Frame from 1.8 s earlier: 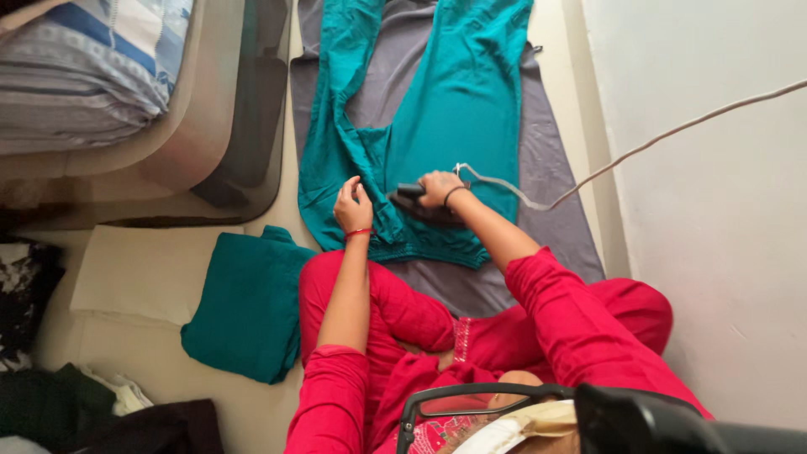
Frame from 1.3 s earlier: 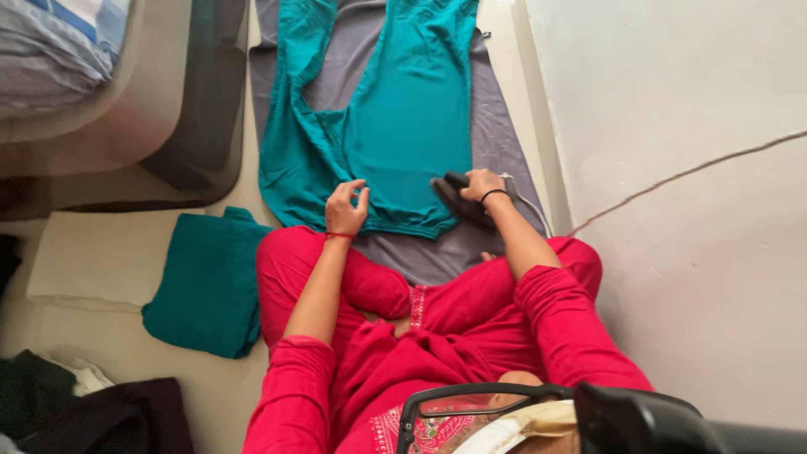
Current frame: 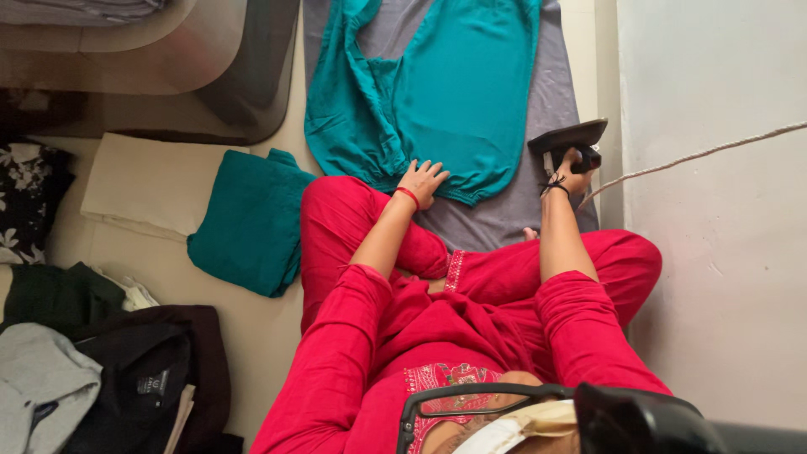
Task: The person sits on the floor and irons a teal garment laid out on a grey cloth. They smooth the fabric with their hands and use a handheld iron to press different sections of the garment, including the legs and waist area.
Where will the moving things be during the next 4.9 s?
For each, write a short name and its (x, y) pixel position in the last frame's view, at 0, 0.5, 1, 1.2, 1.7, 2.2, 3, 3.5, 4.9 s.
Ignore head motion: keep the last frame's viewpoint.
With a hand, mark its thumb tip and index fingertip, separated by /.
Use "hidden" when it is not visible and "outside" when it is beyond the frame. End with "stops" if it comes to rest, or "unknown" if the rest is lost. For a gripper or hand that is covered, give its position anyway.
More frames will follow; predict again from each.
black corded iron: (570, 144) (553, 151) (553, 151) (553, 151) (553, 151) (553, 151) (553, 151) (559, 139) (453, 140)
teal trousers: (422, 88) (418, 79) (411, 68) (407, 69) (417, 59) (432, 72) (421, 88) (435, 82) (428, 75)
left hand: (430, 196)/(447, 172) (428, 171)/(435, 164) (436, 174)/(437, 164) (436, 172)/(438, 164) (485, 178)/(489, 146) (390, 155)/(372, 152) (384, 166)/(357, 162) (390, 154)/(373, 156) (371, 156)/(351, 140)
right hand: (574, 142)/(587, 151) (490, 121)/(492, 126) (411, 59)/(425, 56) (414, 58)/(421, 58) (515, 28)/(530, 20) (472, 160)/(479, 150) (507, 166)/(527, 164) (573, 145)/(593, 152) (449, 122)/(464, 122)

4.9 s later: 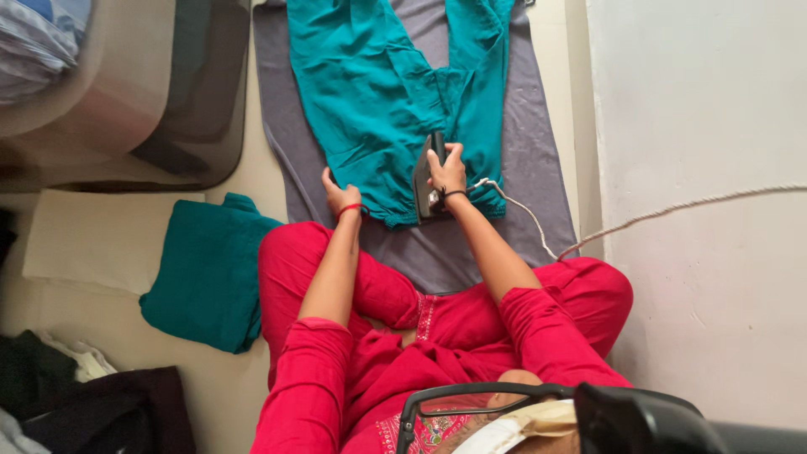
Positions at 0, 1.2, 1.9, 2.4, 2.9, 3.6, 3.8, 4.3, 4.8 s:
black corded iron: (431, 177) (443, 125) (452, 95) (439, 131) (444, 93) (439, 138) (440, 125) (444, 116) (467, 133)
teal trousers: (403, 98) (393, 81) (393, 81) (393, 81) (393, 81) (393, 81) (396, 86) (400, 91) (404, 94)
left hand: (349, 185)/(326, 169) (368, 152)/(352, 131) (383, 168)/(369, 142) (381, 161)/(366, 137) (381, 159)/(367, 137) (395, 170)/(390, 166) (409, 193)/(408, 185) (414, 200)/(403, 196) (414, 177)/(398, 179)
right hand: (428, 150)/(444, 148) (451, 96)/(468, 99) (463, 69)/(479, 74) (451, 109)/(466, 112) (453, 68)/(467, 72) (441, 116)/(450, 121) (444, 103)/(456, 107) (428, 95)/(450, 112) (455, 133)/(471, 134)

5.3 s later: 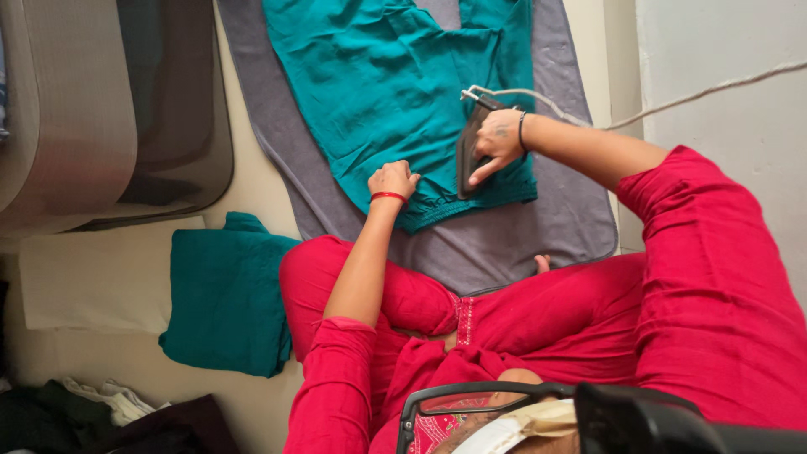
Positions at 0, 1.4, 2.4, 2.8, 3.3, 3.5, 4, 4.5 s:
black corded iron: (480, 145) (454, 146) (443, 167) (442, 168) (416, 181) (424, 184) (388, 195) (436, 165)
teal trousers: (410, 83) (407, 92) (411, 101) (407, 96) (409, 97) (410, 96) (414, 91) (412, 89)
left hand: (419, 176)/(407, 176) (416, 219)/(409, 214) (355, 207)/(347, 217) (354, 209)/(346, 218) (350, 214)/(346, 221) (351, 216)/(347, 221) (334, 183)/(330, 185) (332, 175)/(328, 178)
right hand: (477, 182)/(498, 158) (433, 163)/(458, 149) (432, 198)/(454, 176) (435, 203)/(454, 179) (404, 212)/(428, 191) (416, 217)/(435, 193) (366, 226)/(398, 205) (424, 198)/(447, 176)

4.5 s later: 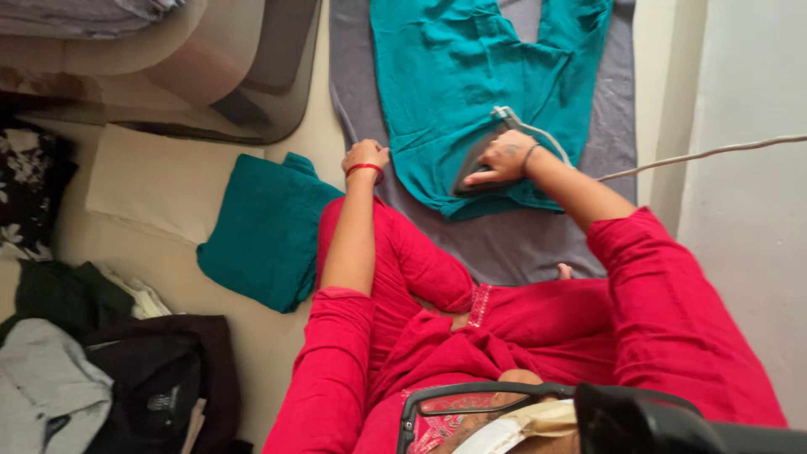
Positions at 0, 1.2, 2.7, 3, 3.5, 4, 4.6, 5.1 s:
black corded iron: (488, 159) (439, 152) (431, 154) (422, 159) (403, 120) (389, 65) (419, 158) (412, 94)
left hand: (387, 147)/(382, 149) (370, 130)/(360, 116) (350, 129)/(361, 119) (344, 124)/(357, 114) (341, 111)/(350, 103) (332, 112)/(335, 105) (340, 106)/(340, 97) (341, 98)/(350, 89)
right hand: (470, 186)/(494, 172) (408, 155)/(443, 151) (421, 106)/(428, 146) (412, 127)/(418, 143) (391, 80)/(396, 100) (379, 19)/(386, 40) (403, 123)/(413, 140) (400, 53)/(410, 73)

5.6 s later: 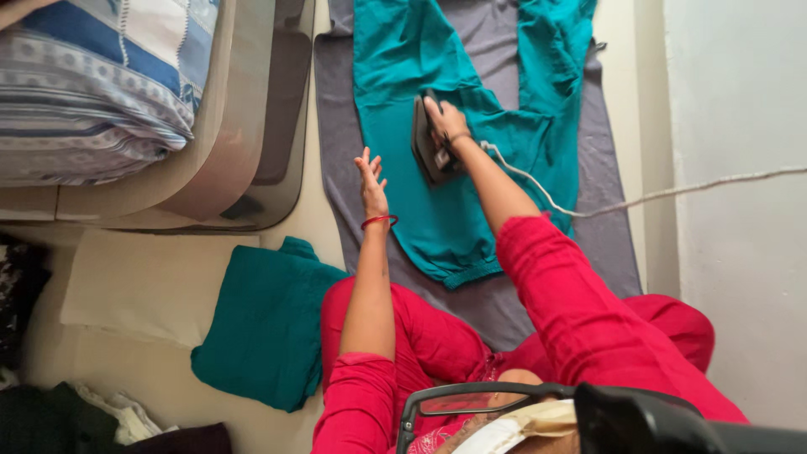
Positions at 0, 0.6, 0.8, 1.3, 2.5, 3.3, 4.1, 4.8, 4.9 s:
black corded iron: (436, 137) (475, 185) (470, 152) (469, 90) (489, 129) (489, 154) (482, 101) (408, 115) (401, 110)
left hand: (356, 163)/(366, 149) (425, 169)/(413, 150) (430, 178)/(411, 155) (428, 201)/(411, 161) (425, 186)/(400, 152) (405, 180)/(395, 154) (396, 159)/(383, 138) (381, 154)/(368, 138) (381, 154)/(367, 138)
right hand: (426, 100)/(434, 118) (467, 153)/(473, 168) (462, 115)/(469, 132) (466, 43)/(468, 66) (492, 82)/(488, 105) (493, 111)/(486, 133) (487, 50)/(479, 76) (404, 64)/(402, 90) (393, 61)/(393, 87)

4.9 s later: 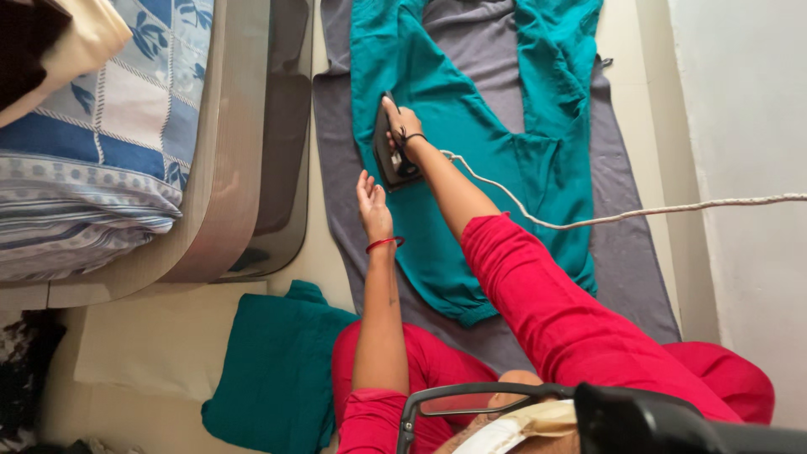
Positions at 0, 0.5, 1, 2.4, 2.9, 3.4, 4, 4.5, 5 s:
black corded iron: (397, 143) (388, 126) (413, 210) (445, 190) (419, 120) (467, 125) (475, 144) (454, 98) (488, 182)
left hand: (378, 187)/(365, 172) (379, 186)/(365, 173) (361, 188)/(347, 176) (385, 188)/(367, 174) (422, 214)/(407, 194) (423, 216)/(410, 197) (424, 211)/(413, 189) (423, 207)/(410, 188) (403, 196)/(395, 184)
right hand: (386, 98)/(388, 122) (374, 81)/(378, 107) (387, 179)/(400, 197) (424, 168)/(442, 166) (395, 91)/(415, 91) (457, 85)/(477, 94) (468, 105)/(486, 115) (438, 59)/(457, 70) (475, 145)/(486, 162)

